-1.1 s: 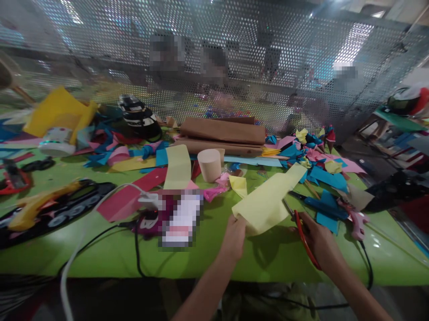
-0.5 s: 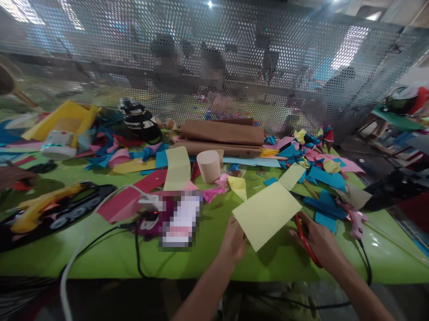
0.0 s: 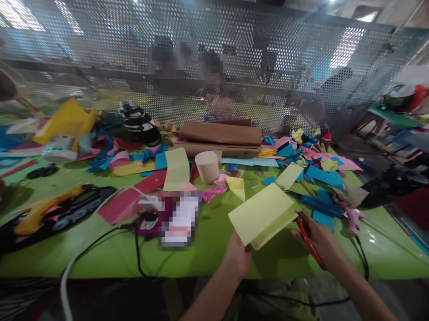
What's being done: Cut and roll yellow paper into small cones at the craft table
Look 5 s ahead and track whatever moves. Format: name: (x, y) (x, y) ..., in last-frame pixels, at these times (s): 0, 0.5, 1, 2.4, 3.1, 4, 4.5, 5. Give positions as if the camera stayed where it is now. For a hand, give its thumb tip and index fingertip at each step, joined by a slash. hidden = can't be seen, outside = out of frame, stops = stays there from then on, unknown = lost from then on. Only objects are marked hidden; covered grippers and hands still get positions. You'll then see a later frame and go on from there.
large yellow paper sheet: (263, 215) (264, 218) (264, 219) (267, 225) (269, 227) stops
red-handled scissors: (305, 235) (309, 238) (315, 242) (317, 237) (318, 237) (315, 235) stops
left hand: (253, 219)/(254, 212) (251, 219)/(257, 221) (251, 223)/(256, 222) (253, 227)/(257, 228) (255, 228)/(258, 229) stops
right hand: (292, 228)/(293, 219) (296, 232)/(299, 230) (301, 243)/(301, 236) (304, 239)/(309, 243) (305, 235)/(308, 240) (303, 234)/(303, 237) (303, 235)/(307, 241) (302, 236)/(310, 241)

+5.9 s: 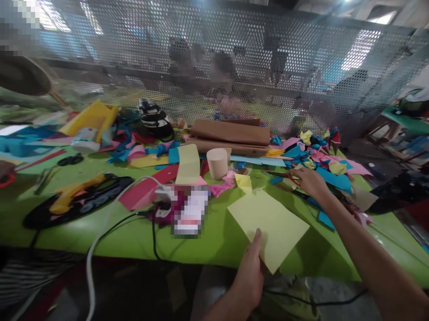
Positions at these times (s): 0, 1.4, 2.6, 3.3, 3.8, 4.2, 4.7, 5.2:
large yellow paper sheet: (269, 226) (267, 220) (268, 221) (270, 220) (269, 219) (268, 219) (268, 218) (264, 218)
left hand: (261, 230)/(268, 231) (267, 241)/(269, 246) (258, 230)/(259, 235) (259, 231)/(259, 236) (259, 230)/(260, 235) (258, 231)/(258, 236) (259, 229)/(267, 222) (282, 253)/(287, 233)
right hand: (297, 178)/(289, 171) (302, 228)/(298, 225) (298, 222)/(295, 213) (301, 222)/(296, 214) (300, 223)/(295, 219) stops

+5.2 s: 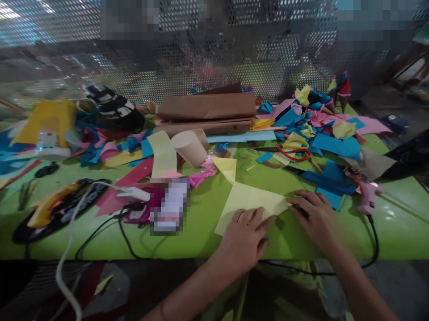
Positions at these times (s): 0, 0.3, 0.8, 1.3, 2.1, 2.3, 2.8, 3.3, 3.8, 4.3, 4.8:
large yellow paper sheet: (249, 204) (253, 202) (253, 206) (252, 211) (263, 215) (262, 221) (267, 218) (259, 229) (263, 237) (257, 220) (261, 216)
left hand: (269, 240)/(276, 218) (268, 240)/(270, 222) (246, 249)/(255, 229) (234, 261)/(241, 238) (260, 255)/(264, 229) (253, 250)/(262, 231) (261, 246)/(262, 224) (250, 263)/(253, 221) (240, 264)/(253, 239) (242, 241)/(245, 242) (242, 229)/(240, 235)
right hand: (293, 206)/(288, 201) (270, 245)/(264, 218) (298, 226)/(292, 207) (300, 232)/(296, 216) (267, 278)/(255, 255) (280, 242)/(270, 221) (273, 253)/(269, 229) (289, 260)/(276, 231) (295, 257)/(282, 239) (295, 235)/(289, 232) (288, 225)/(292, 221)

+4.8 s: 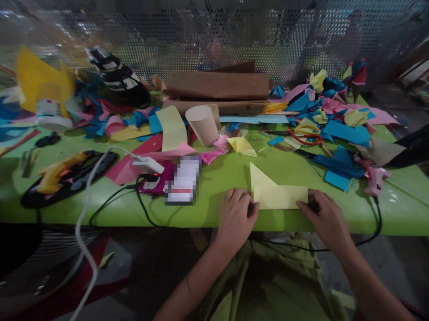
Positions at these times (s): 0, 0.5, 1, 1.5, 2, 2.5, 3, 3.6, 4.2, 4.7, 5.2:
large yellow paper sheet: (273, 193) (271, 192) (271, 191) (272, 190) (272, 192) (271, 193) (276, 198) (278, 208) (274, 195) (267, 191) (258, 188)
blue-handled knife: (335, 166) (335, 166) (335, 166) (335, 166) (335, 166) (335, 166) (335, 166) (335, 166) (335, 166) (335, 166) (321, 158)
left hand: (255, 203)/(253, 208) (255, 201)/(256, 199) (278, 235)/(282, 207) (274, 230)/(274, 211) (260, 232)/(265, 208) (241, 227)/(242, 207) (270, 211)/(274, 180) (258, 228)/(274, 221) (266, 206)/(272, 184) (254, 198)/(264, 183) (256, 205)/(257, 197)
right hand: (299, 201)/(302, 199) (298, 201)/(300, 187) (299, 200)/(301, 183) (282, 233)/(275, 212) (304, 228)/(298, 208) (303, 227)/(298, 208) (306, 217)/(314, 193) (313, 222)/(305, 223) (300, 205)/(299, 193) (307, 153)/(302, 151) (324, 164)/(318, 155)

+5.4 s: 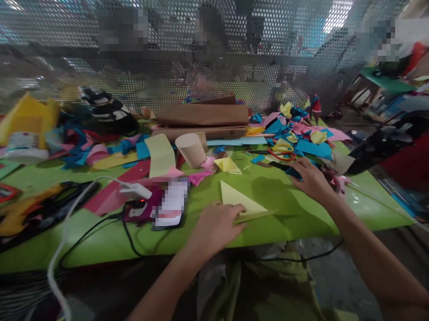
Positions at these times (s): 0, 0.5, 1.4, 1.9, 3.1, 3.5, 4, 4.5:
large yellow paper sheet: (240, 202) (243, 202) (238, 200) (237, 201) (238, 202) (247, 203) (250, 204) (252, 206)
blue-handled knife: (294, 172) (290, 207) (292, 216) (293, 218) (281, 225) (281, 227) (271, 230) (269, 231)
left hand: (246, 224)/(246, 214) (245, 211)/(241, 217) (258, 219)/(269, 208) (266, 228)/(270, 207) (259, 217)/(267, 205) (257, 217)/(265, 203) (263, 219)/(265, 199) (246, 213)/(255, 198)
right hand: (293, 175)/(285, 164) (292, 210)/(285, 202) (299, 219)/(285, 209) (301, 221)/(286, 212) (291, 229)/(278, 218) (289, 234)/(277, 220) (283, 236)/(270, 222) (281, 237)/(268, 222)

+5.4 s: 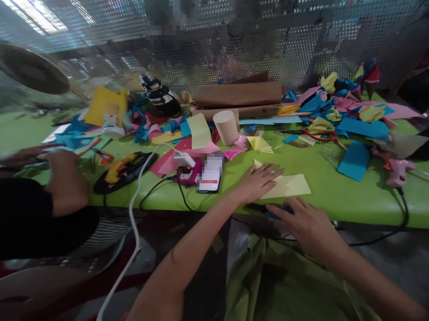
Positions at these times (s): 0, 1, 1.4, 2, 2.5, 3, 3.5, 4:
large yellow paper sheet: (283, 185) (276, 180) (287, 152) (301, 135) (300, 140) (303, 139) (307, 142) (285, 147)
blue-handled knife: (273, 212) (335, 166) (360, 147) stops
yellow paper strip: hidden (295, 162) (327, 131) stops
left hand: (276, 184)/(285, 171) (281, 171)/(275, 171) (288, 146)/(285, 150) (285, 133)/(282, 142) (302, 156)/(291, 130) (299, 152)/(296, 133) (290, 159)/(295, 140) (283, 151)/(278, 151)
right hand: (284, 221)/(269, 207) (307, 151)/(309, 156) (330, 115)/(329, 109) (313, 129)/(317, 136) (303, 136)/(316, 144) (307, 131)/(318, 142) (313, 127)/(305, 139) (311, 147)/(313, 131)

